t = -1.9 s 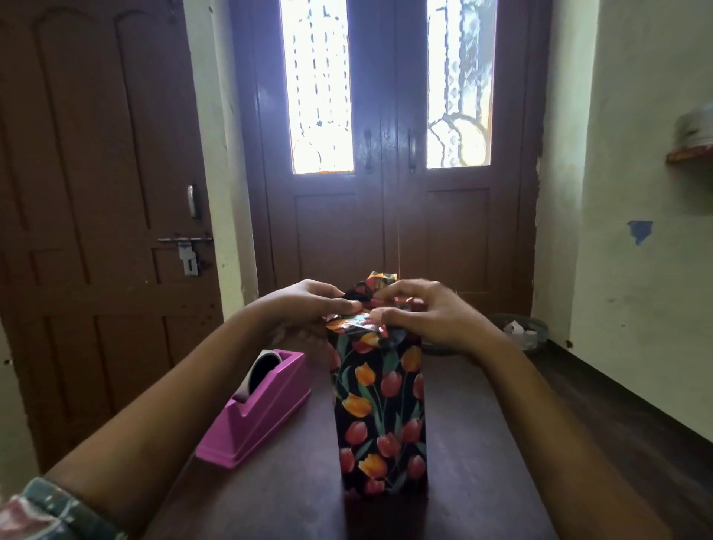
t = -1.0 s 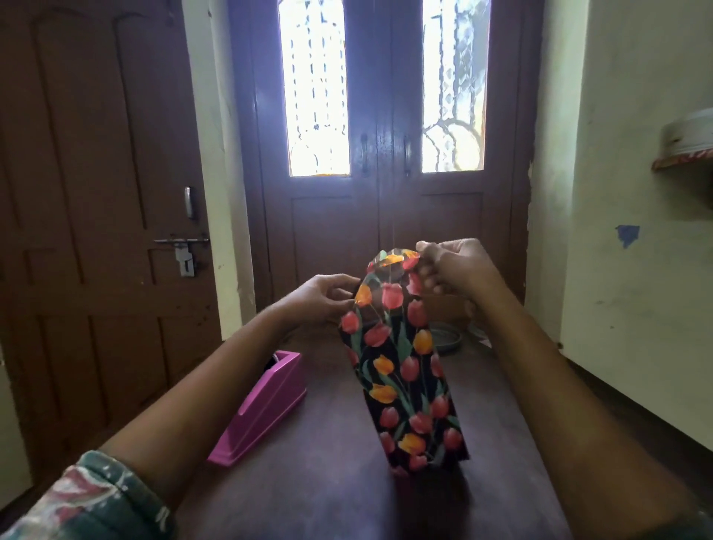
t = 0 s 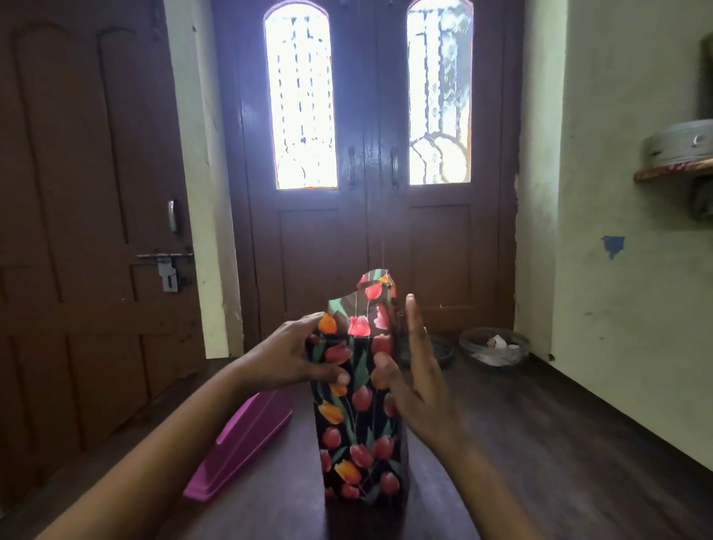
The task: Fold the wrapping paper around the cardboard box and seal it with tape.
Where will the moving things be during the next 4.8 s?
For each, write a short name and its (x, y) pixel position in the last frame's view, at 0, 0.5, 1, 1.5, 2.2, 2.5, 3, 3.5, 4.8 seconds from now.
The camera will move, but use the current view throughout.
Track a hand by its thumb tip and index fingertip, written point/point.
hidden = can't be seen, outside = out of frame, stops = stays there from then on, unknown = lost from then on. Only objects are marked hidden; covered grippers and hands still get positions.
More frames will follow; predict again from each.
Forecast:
left hand: (350, 374)/(357, 332) (353, 363)/(361, 294) (352, 330)/(356, 330) (367, 306)/(363, 299) (366, 292)/(361, 290) (331, 311)/(345, 312) (254, 315)/(275, 322) (212, 406)/(199, 426) (184, 440)/(182, 457)
right hand: (374, 351)/(410, 291) (366, 343)/(364, 305) (360, 344)/(357, 316) (351, 359)/(351, 316) (350, 353)/(346, 320) (368, 298)/(351, 328) (345, 327)/(346, 317) (334, 344)/(345, 310) (339, 344)/(348, 313)

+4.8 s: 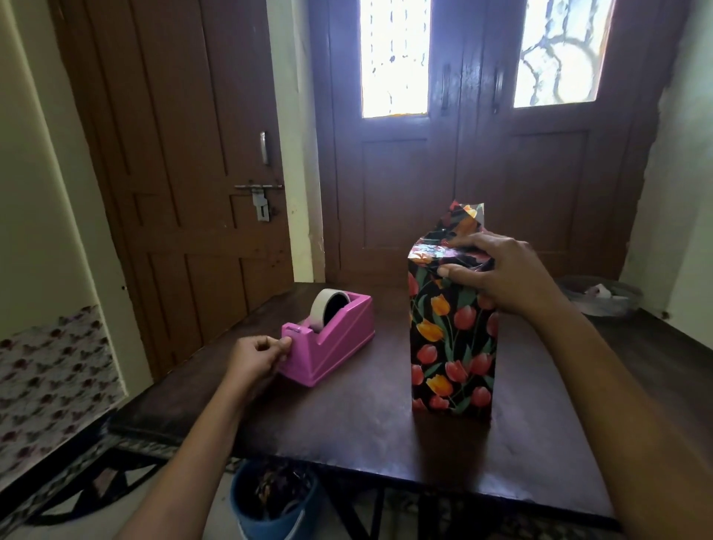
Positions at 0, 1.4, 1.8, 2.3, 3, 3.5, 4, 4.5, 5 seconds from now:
left hand: (290, 338)/(290, 351) (463, 245)/(431, 247) (440, 243)/(401, 267) (436, 238)/(462, 246) (451, 279)/(453, 262) (466, 211)/(462, 218) (450, 213)/(455, 218) (452, 198)/(454, 195) (441, 220)/(444, 231)
right hand: (439, 265)/(447, 237) (432, 273)/(467, 196) (433, 275)/(465, 202) (442, 267)/(476, 203) (446, 287)/(457, 230) (459, 293)/(450, 255) (461, 220)/(454, 260) (442, 256)/(445, 258) (438, 260)/(449, 218)

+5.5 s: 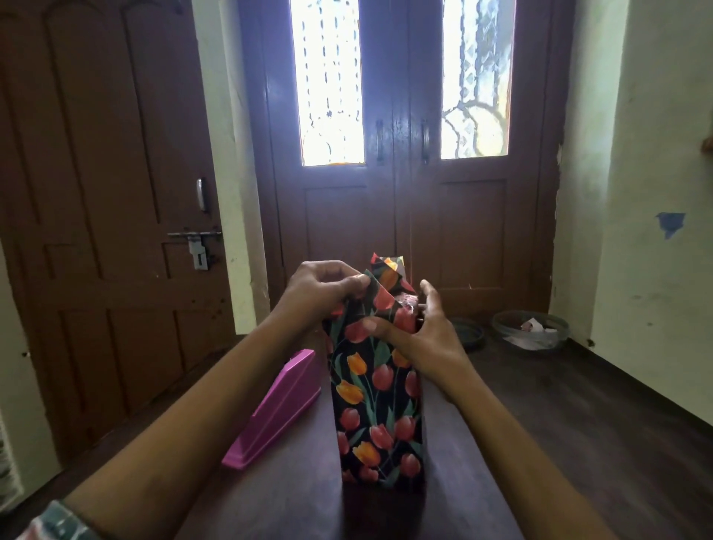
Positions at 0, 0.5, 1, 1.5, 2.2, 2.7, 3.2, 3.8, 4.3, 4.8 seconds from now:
piece of clear tape: hidden hidden hidden hidden hidden hidden (229, 374) (230, 390) (218, 408) (244, 329)
left hand: (367, 276)/(366, 285) (373, 300)/(363, 292) (382, 301)/(376, 308) (376, 299)/(375, 314) (244, 374)/(242, 385) (234, 365)/(236, 387) (220, 367)/(224, 376) (212, 397)/(217, 402) (220, 408)/(213, 421) (255, 321)/(253, 336)
right hand: (364, 323)/(421, 274) (370, 325)/(416, 266) (384, 311)/(395, 269) (361, 315)/(375, 289) (362, 319)/(377, 289) (360, 320)/(376, 288) (360, 320)/(377, 290) (363, 316)/(379, 288) (361, 321)/(379, 289) (367, 308)/(375, 308)

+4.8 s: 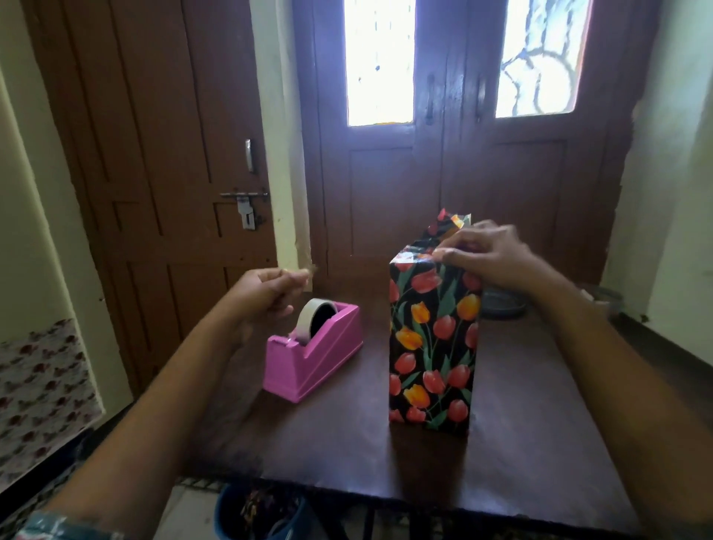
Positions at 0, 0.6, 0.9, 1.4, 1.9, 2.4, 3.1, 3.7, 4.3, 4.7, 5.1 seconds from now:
box wrapped in black tulip-print paper: (432, 335) (437, 338) (436, 340) (432, 345) (428, 338) (432, 341) (453, 354) (454, 347) (453, 344) (458, 346) (461, 346)
piece of clear tape: (304, 276) (450, 245) hidden hidden hidden hidden hidden hidden hidden hidden hidden
left hand: (314, 269)/(312, 283) (445, 242)/(425, 255) (441, 255)/(426, 254) (416, 253)/(387, 252) (451, 252)/(426, 237) (419, 258)/(417, 251) (411, 287)/(417, 278) (430, 272)/(431, 261) (430, 249)/(430, 258) (447, 260)/(451, 255) (455, 249)/(437, 228)
right hand: (425, 258)/(430, 261) (438, 263)/(443, 254) (436, 262)/(446, 249) (430, 262)/(444, 247) (425, 264)/(458, 225) (433, 261)/(464, 219) (431, 261)/(466, 261) (482, 296)/(467, 257) (448, 229)/(450, 227) (455, 211)/(460, 216) (465, 205)/(462, 216)

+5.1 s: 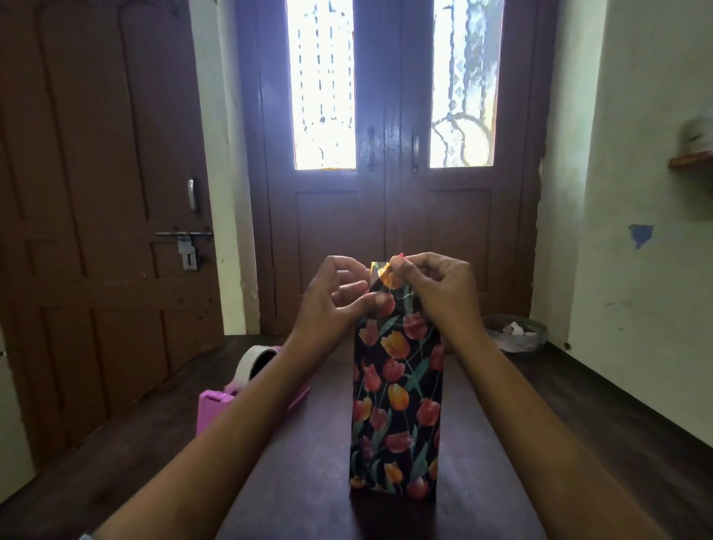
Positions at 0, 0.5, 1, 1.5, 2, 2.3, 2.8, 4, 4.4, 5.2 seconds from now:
box wrapped in black tulip-print paper: (397, 393) (398, 394) (394, 396) (389, 398) (388, 399) (371, 387) (356, 391) stops
left hand: (387, 296)/(370, 276) (385, 287)/(389, 274) (392, 270)/(394, 286) (397, 285)/(389, 294) (393, 305)/(386, 309) (378, 298)/(378, 298) (358, 301)/(356, 303) (247, 386)/(230, 395) (236, 359)/(236, 388) (205, 387)/(206, 396)
right hand: (394, 254)/(393, 264) (411, 249)/(402, 261) (380, 317)/(397, 291) (380, 337)/(396, 283) (381, 341)/(408, 268) (370, 336)/(392, 269) (377, 298)/(384, 279) (339, 330)/(352, 298) (340, 331)/(352, 295) (344, 327)/(358, 293)

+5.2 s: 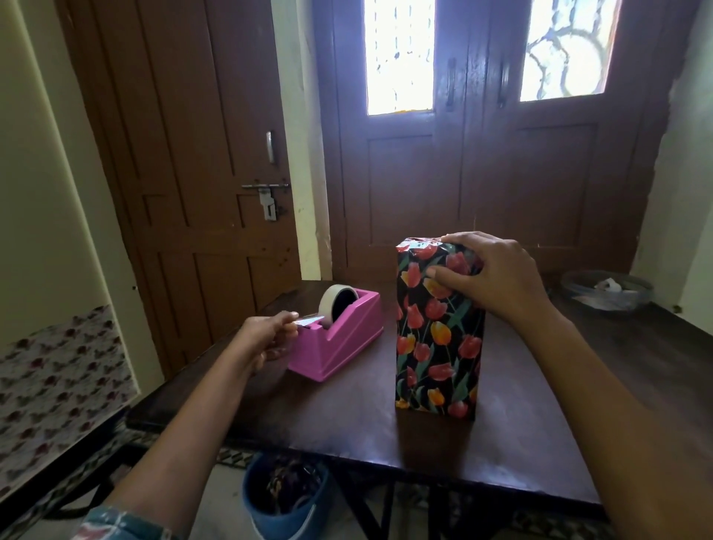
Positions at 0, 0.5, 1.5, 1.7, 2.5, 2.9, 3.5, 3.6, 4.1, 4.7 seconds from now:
piece of clear tape: (309, 321) (300, 330) (455, 224) (451, 236) hidden hidden hidden hidden hidden hidden
left hand: (297, 317)/(297, 324) (302, 330)/(295, 340) (452, 221)/(440, 234) (453, 229)/(436, 238) (457, 235)/(428, 230) (437, 237)/(419, 227) (432, 243)/(425, 250) (434, 242)/(425, 249) (431, 233)/(425, 246) (425, 240)/(410, 282)
right hand: (427, 265)/(442, 234) (426, 266)/(441, 235) (437, 240)/(459, 220) (439, 240)/(459, 216) (440, 239)/(461, 218) (441, 241)/(465, 219) (469, 208)/(470, 219) (461, 203)/(474, 217) (465, 222)/(473, 237) (468, 234)/(457, 279)

